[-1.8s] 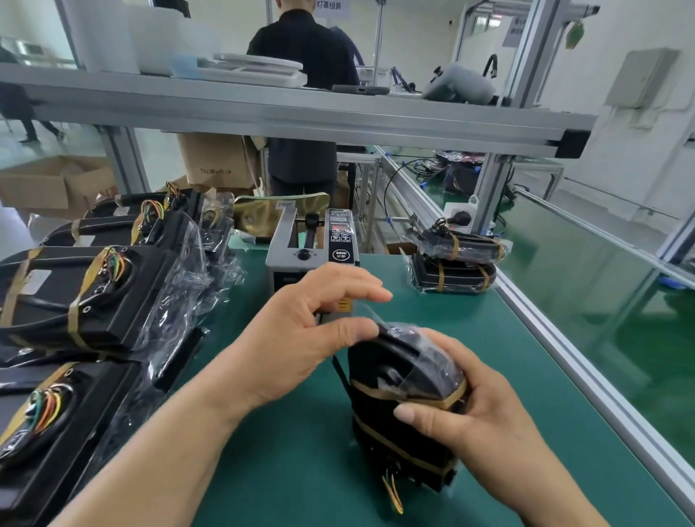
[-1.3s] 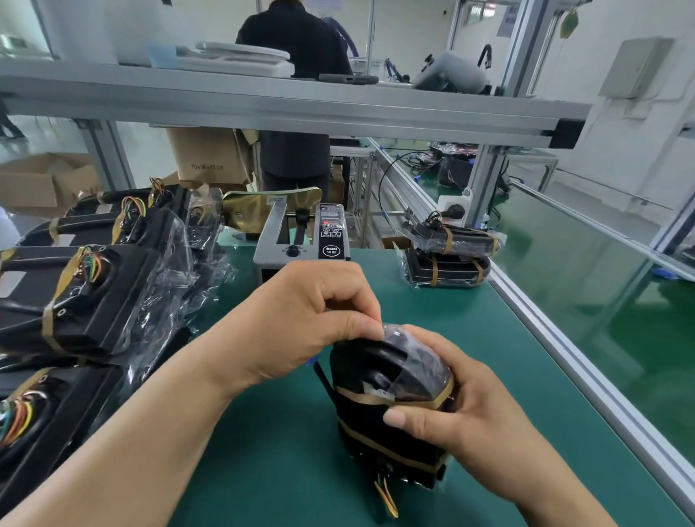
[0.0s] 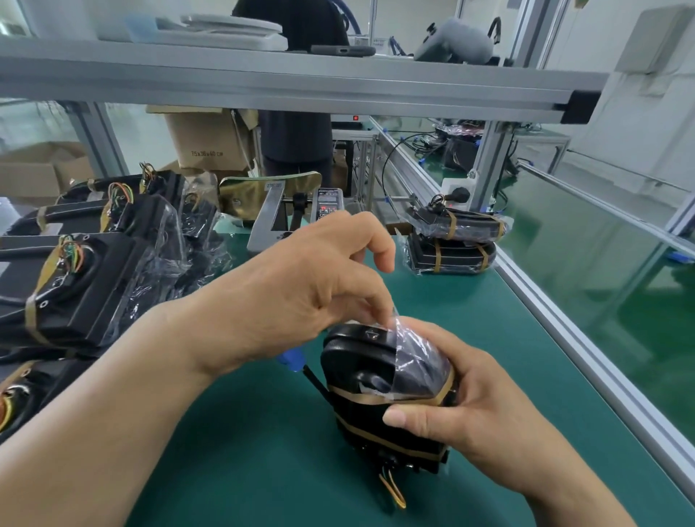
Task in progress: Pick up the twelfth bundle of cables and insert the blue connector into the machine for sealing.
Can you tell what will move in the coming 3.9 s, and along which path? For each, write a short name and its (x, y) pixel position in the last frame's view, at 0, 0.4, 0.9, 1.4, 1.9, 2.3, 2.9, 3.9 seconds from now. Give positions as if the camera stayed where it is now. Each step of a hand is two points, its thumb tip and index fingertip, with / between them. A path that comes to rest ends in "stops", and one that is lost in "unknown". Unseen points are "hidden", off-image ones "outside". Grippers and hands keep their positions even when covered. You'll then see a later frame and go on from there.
black plastic-wrapped unit with cable and blue connector: (389, 397) (387, 397) (387, 394) (376, 380) (381, 356) (386, 348) (420, 344) (419, 346)
left hand: (382, 318)/(395, 321) (363, 324)/(370, 339) (351, 291)/(353, 296) (361, 336)/(369, 320) (349, 349)/(348, 375) (387, 349)/(368, 352) (333, 303)/(322, 322) (287, 278)/(283, 281)
right hand: (380, 413)/(376, 323) (376, 416)/(373, 329) (376, 414)/(381, 323) (354, 421)/(365, 324) (376, 402)/(376, 322) (375, 384)/(391, 311) (392, 375)/(416, 310) (389, 383)/(419, 313)

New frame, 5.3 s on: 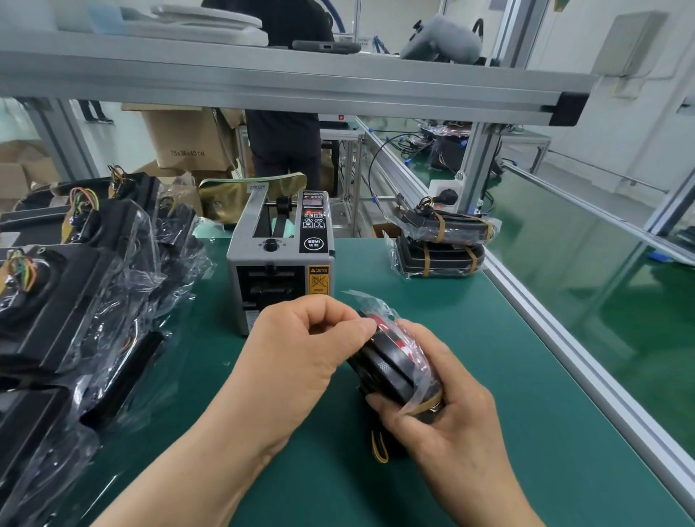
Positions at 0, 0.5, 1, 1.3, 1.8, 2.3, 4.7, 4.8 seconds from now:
black plastic-wrapped unit with cable and blue connector: (397, 375) (400, 374) (398, 373) (398, 373) (389, 376) (399, 382) (358, 392) (354, 389)
left hand: (378, 320)/(367, 335) (377, 322)/(367, 336) (380, 322)/(370, 336) (378, 329)/(365, 340) (367, 321)/(347, 335) (388, 321)/(354, 334) (271, 283)/(264, 291) (296, 291)/(287, 309)
right hand: (370, 413)/(387, 332) (372, 415)/(387, 331) (370, 411)/(388, 328) (368, 415)/(385, 333) (365, 417)/(381, 332) (372, 428)/(390, 340) (381, 465)/(403, 390) (369, 460)/(391, 387)

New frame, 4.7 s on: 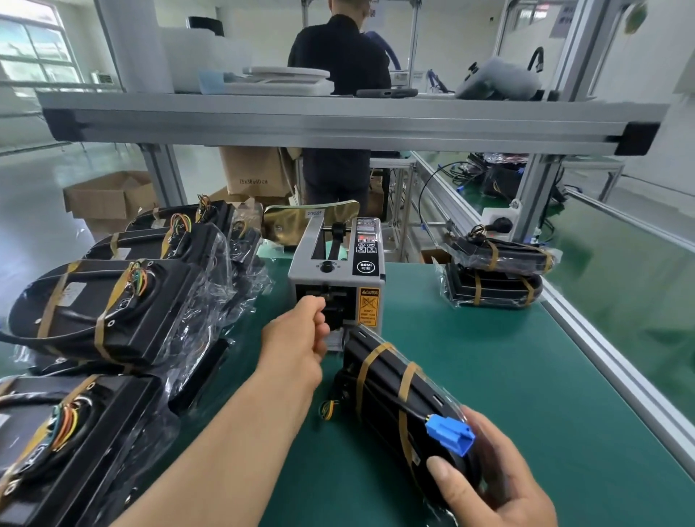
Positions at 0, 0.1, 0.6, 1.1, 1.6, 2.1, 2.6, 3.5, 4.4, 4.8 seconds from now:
black plastic-wrapped unit with cable and blue connector: (404, 413) (400, 409) (404, 419) (400, 420) (400, 422) (401, 420) (394, 409) (391, 401) (390, 411) (390, 410)
left hand: (325, 302)/(319, 308) (349, 310)/(341, 326) (401, 383)/(399, 399) (406, 391)/(402, 405) (408, 399)/(394, 388) (408, 381)/(380, 377) (384, 372)/(388, 375) (327, 302)/(323, 307) (359, 326)/(353, 341) (360, 325)/(345, 335)
right hand: (426, 489)/(449, 416) (413, 482)/(438, 412) (404, 450)/(423, 416) (408, 458)/(422, 425) (413, 464)/(422, 419) (412, 457)/(424, 421) (383, 392)/(391, 356) (393, 399)/(394, 366) (387, 398)/(393, 379) (383, 401)/(385, 362)

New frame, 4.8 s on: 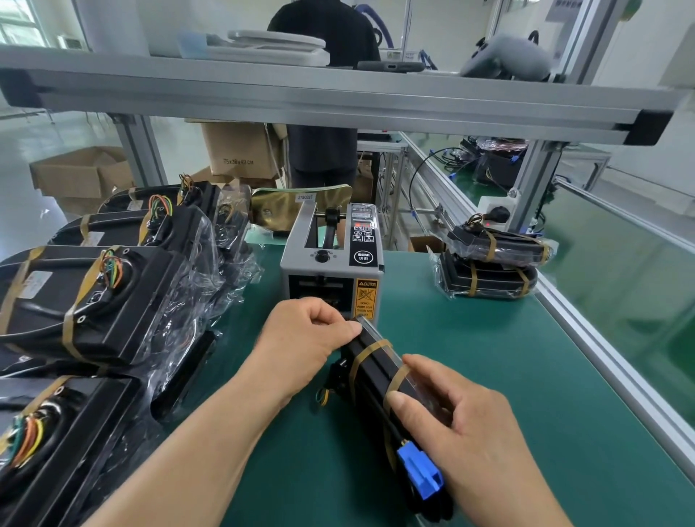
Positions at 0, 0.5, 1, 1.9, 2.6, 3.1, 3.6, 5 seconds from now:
black plastic-wrapped unit with cable and blue connector: (391, 411) (397, 405) (402, 405) (424, 383) (429, 403) (420, 406) (419, 406) (408, 396)
left hand: (359, 320)/(342, 330) (363, 326)/(360, 324) (334, 315)/(341, 318) (318, 294)/(316, 298) (405, 361)/(396, 368) (418, 365)/(405, 376) (416, 358)/(399, 367) (392, 412)/(398, 332)
right hand: (385, 402)/(387, 361) (397, 396)/(391, 380) (350, 358)/(386, 359) (398, 439)/(435, 348) (490, 341)/(430, 342) (489, 341)/(421, 343) (478, 359)/(416, 359) (481, 379)/(467, 360)

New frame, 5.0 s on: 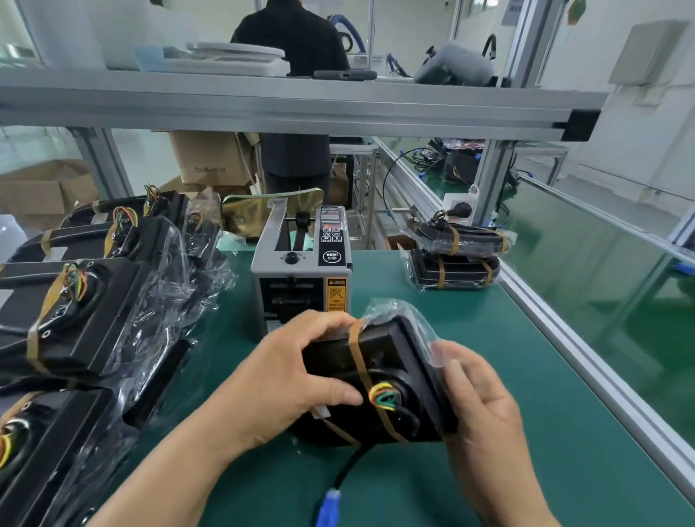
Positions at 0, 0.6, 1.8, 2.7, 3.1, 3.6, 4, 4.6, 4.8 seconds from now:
black plastic-wrapped unit with cable and blue connector: (375, 382) (367, 403) (371, 399) (371, 418) (373, 424) stops
left hand: (361, 399)/(363, 324) (372, 420)/(378, 339) (290, 306)/(292, 312) (381, 388)/(364, 398) (391, 403)/(386, 418) (391, 402)/(379, 416) (392, 402)/(380, 416) (385, 402)/(377, 412) (393, 408)/(383, 421)
right hand: (440, 361)/(428, 346) (419, 368)/(419, 376) (414, 376)/(429, 377) (412, 382)/(414, 396) (410, 381)/(412, 397) stops

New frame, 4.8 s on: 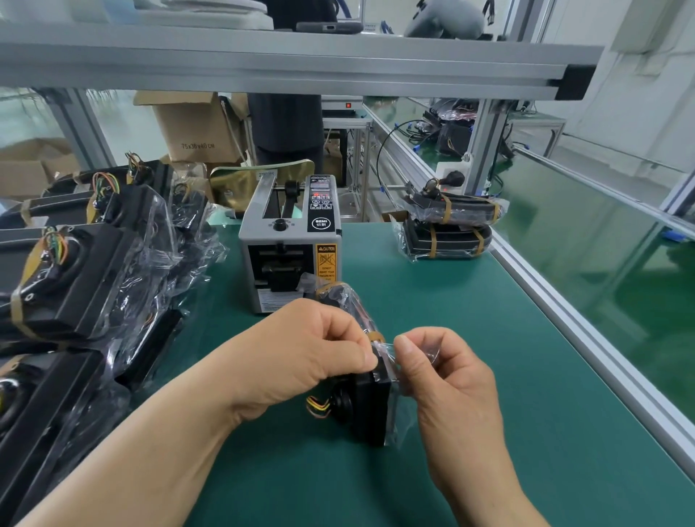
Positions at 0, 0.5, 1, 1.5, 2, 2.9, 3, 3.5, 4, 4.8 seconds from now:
black plastic-wrapped unit with cable and blue connector: (364, 378) (363, 381) (361, 377) (361, 361) (356, 358) (358, 367) (357, 369) (351, 367) (349, 370) (354, 376)
left hand: (380, 362)/(370, 373) (376, 360)/(362, 372) (386, 338)/(354, 354) (343, 334)/(348, 332) (326, 284)/(331, 284) (313, 285)/(322, 287) (312, 286)/(323, 287) (277, 266)/(281, 273) (280, 262)/(276, 264) (335, 295)/(323, 305)
right hand: (394, 339)/(394, 350) (393, 339)/(394, 352) (391, 340)/(392, 350) (356, 375)/(386, 334) (378, 363)/(380, 324) (329, 283)/(346, 303) (315, 288)/(345, 302) (326, 280)/(342, 302) (329, 278)/(345, 306) (341, 282)/(356, 303)

